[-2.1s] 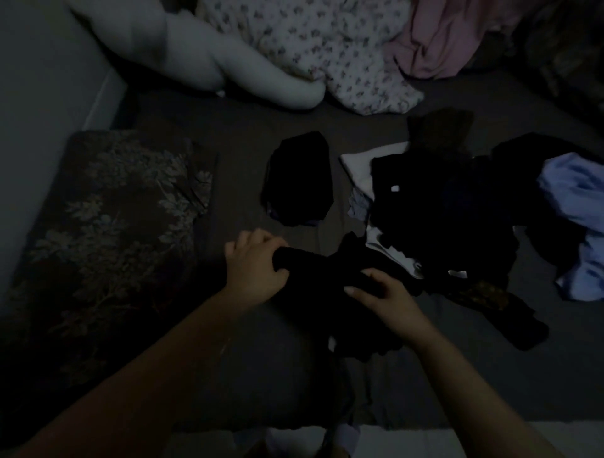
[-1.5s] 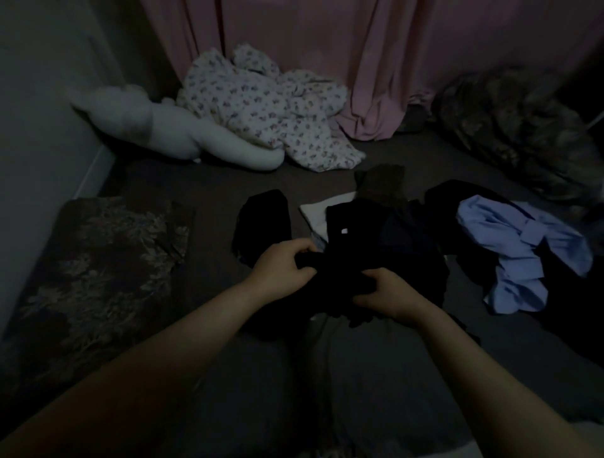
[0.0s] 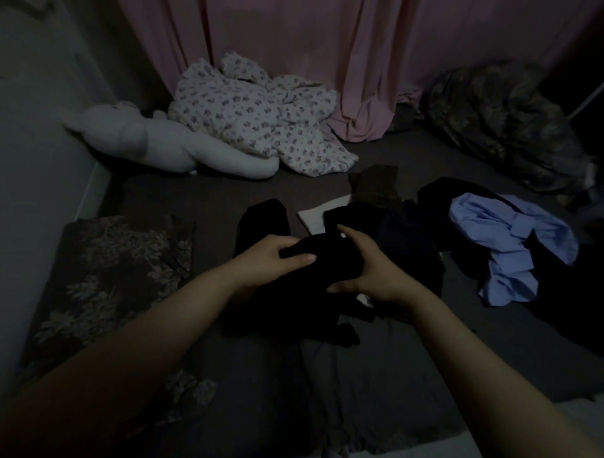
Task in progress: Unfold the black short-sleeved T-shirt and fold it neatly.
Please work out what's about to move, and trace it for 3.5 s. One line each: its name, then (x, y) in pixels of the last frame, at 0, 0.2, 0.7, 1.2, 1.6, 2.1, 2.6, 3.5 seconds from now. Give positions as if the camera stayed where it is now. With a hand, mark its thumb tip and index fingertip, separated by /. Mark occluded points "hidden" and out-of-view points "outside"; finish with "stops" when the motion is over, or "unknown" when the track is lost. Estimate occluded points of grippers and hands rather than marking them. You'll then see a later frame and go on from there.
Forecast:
black short-sleeved T-shirt: (307, 288) (297, 270) (262, 256) (279, 309) (291, 342) (292, 341) (290, 351) (289, 320)
left hand: (313, 257)/(317, 254) (309, 217)/(318, 210) (213, 178)/(215, 163) (211, 328)/(217, 324) (245, 417)/(254, 410) (254, 319)/(233, 323) (236, 356)/(231, 370) (219, 310)/(216, 304)
right hand: (330, 287)/(332, 232) (310, 306)/(313, 292) (331, 245)/(335, 232) (345, 342)/(344, 334) (338, 410)/(340, 403) (327, 323)/(330, 319) (349, 359)/(355, 363) (350, 288)/(349, 291)

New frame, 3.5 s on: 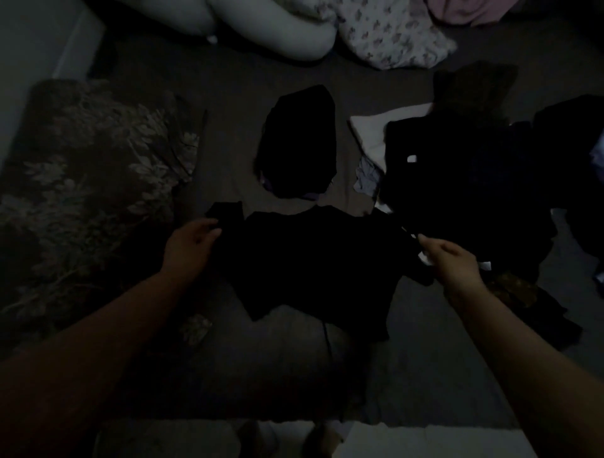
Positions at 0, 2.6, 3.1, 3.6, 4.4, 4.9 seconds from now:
black short-sleeved T-shirt: (316, 264) (303, 296) (299, 298) (307, 296) (285, 295) (254, 301)
left hand: (218, 231)/(215, 223) (236, 256)/(237, 257) (266, 319)/(270, 286) (294, 355)/(293, 320) (324, 340)/(321, 317) (215, 325)/(207, 315)
right hand: (420, 237)/(417, 240) (386, 270)/(382, 270) (330, 326)/(336, 287) (391, 301)/(379, 314) (359, 254)/(365, 249) (261, 251)/(268, 246)

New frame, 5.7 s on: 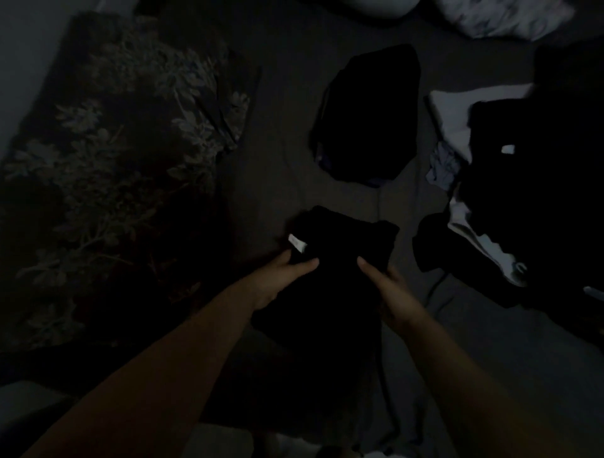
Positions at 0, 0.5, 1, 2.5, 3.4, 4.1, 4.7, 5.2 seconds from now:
black short-sleeved T-shirt: (330, 283) (350, 262) (390, 75) (374, 112) stops
black short-sleeved T-shirt: (533, 189) (533, 189) (533, 189) (504, 198) (379, 281) (342, 299) (367, 318) (368, 317)
left hand: (321, 260)/(316, 252) (329, 259)/(326, 219) (370, 51)/(354, 36) (486, 250)/(479, 236) (355, 295)/(357, 295) (282, 318)/(272, 300) (270, 312)/(255, 311) (289, 346)/(277, 343)
right hand: (355, 263)/(352, 257) (367, 276)/(384, 236) (422, 64)/(452, 48) (575, 270)/outside (428, 351)/(433, 351) (423, 364)/(419, 363) outside/(600, 395) (352, 419)/(370, 358)

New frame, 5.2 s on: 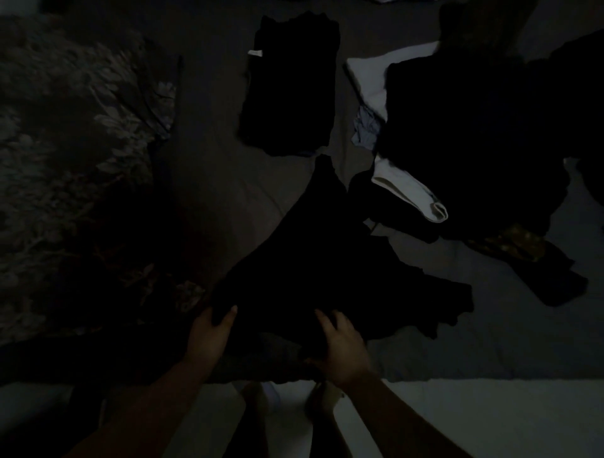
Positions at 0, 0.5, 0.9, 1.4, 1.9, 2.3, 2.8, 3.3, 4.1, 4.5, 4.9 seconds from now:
black short-sleeved T-shirt: (321, 274) (319, 265) (333, 266) (329, 268) (334, 257) (334, 260) (334, 273) (334, 300) (285, 249) (290, 265) (296, 266)
left hand: (240, 304)/(233, 305) (275, 338)/(264, 284) (281, 362)/(307, 305) (284, 309)/(275, 295) (236, 228)/(221, 231) (232, 253)/(222, 243) (238, 295)/(248, 284) (294, 272)/(275, 241) (203, 207)/(207, 214) (244, 225)/(207, 195) (194, 235)/(181, 229)
right hand: (305, 353)/(316, 303) (347, 278)/(338, 275) (341, 301)/(355, 298) (380, 291)/(378, 287) (420, 233)/(420, 226) (441, 228)/(434, 222) (390, 333)/(383, 337) (399, 309)/(406, 328) (373, 167)/(368, 151) (345, 277)/(362, 257) unknown

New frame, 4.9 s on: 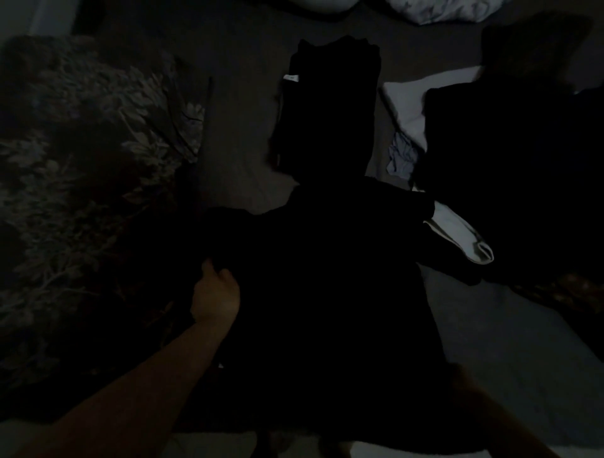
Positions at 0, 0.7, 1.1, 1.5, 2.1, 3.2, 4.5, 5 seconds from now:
black short-sleeved T-shirt: (326, 307) (335, 306) (312, 308) (255, 280) (255, 285) (235, 320) (299, 291) (287, 292)
left hand: (219, 270)/(205, 262) (237, 260)/(224, 243) (189, 265)/(165, 263) (139, 265)/(158, 259) (155, 259)/(158, 259) (125, 308)/(113, 302) (278, 347)/(255, 352) (243, 395)/(237, 368)

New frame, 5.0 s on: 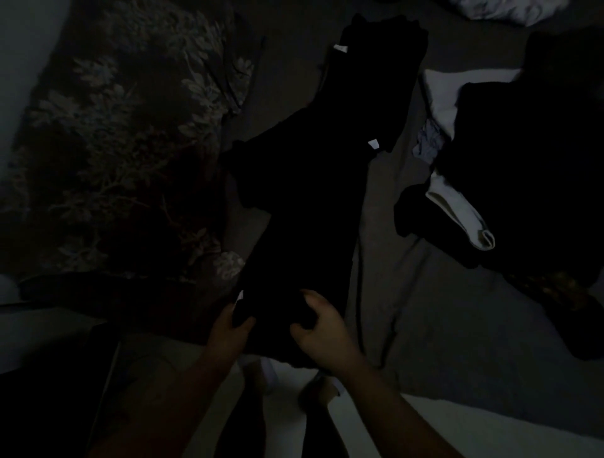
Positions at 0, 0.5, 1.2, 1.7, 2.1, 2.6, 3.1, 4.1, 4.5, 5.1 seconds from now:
black short-sleeved T-shirt: (307, 236) (305, 233) (307, 259) (306, 240) (314, 240) (318, 243) (310, 250) (307, 290) (306, 290) (324, 244)
left hand: (254, 317)/(251, 295) (229, 291)/(231, 300) (259, 312)/(255, 318) (254, 177)/(266, 179) (328, 183)/(313, 163) (308, 228)/(312, 204) (314, 158)/(316, 158) (290, 256)/(263, 233) (300, 224)/(289, 214) (293, 224)/(294, 213)
right hand: (290, 319)/(285, 292) (307, 316)/(322, 299) (332, 335)/(339, 342) (347, 228)/(349, 228) (352, 161)/(359, 162) (371, 156)/(364, 172) (336, 174)/(337, 158) (350, 256)/(368, 237) (350, 227)/(349, 215) (379, 242)/(368, 234)

